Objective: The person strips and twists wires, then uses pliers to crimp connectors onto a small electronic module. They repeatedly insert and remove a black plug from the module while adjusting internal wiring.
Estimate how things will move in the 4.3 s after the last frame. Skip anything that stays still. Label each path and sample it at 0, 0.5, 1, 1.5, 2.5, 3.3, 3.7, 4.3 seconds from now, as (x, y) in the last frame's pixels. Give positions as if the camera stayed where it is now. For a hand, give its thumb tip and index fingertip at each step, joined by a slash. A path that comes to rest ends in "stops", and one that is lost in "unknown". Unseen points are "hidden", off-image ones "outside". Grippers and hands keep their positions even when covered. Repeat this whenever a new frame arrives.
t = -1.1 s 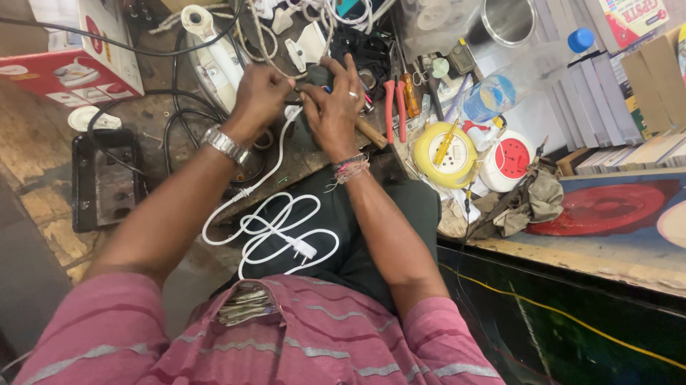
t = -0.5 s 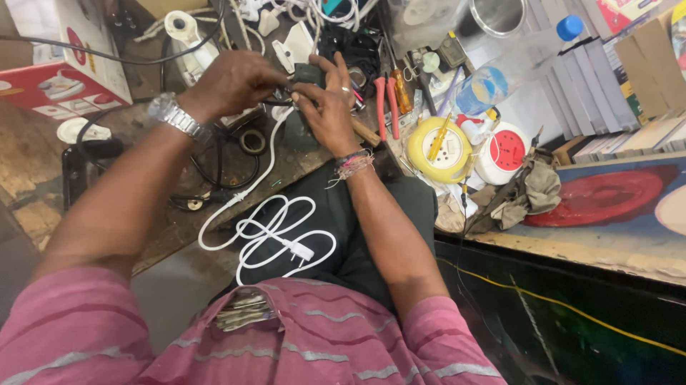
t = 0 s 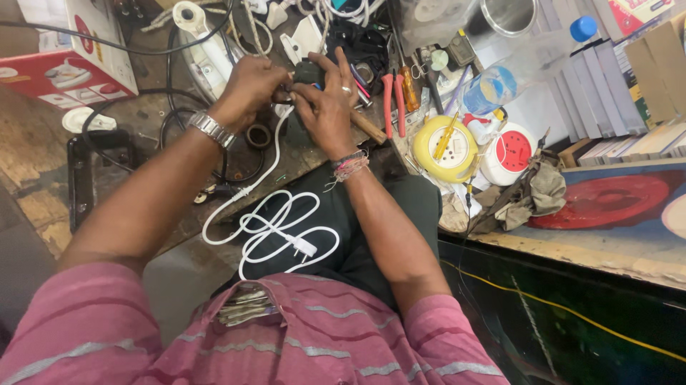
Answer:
left hand: (290, 71)/(287, 85) (281, 95)/(287, 85) (278, 79)/(285, 72) (279, 68)/(278, 76) (283, 78)/(275, 78) (289, 88)/(280, 87) (288, 74)/(280, 82) (277, 52)/(273, 59)
right hand: (295, 100)/(293, 92) (298, 101)/(295, 91) (300, 98)/(298, 89) (298, 100)/(297, 93) (295, 102)/(298, 92) (300, 96)/(301, 87) (299, 90)/(302, 82) (305, 92)/(308, 82)

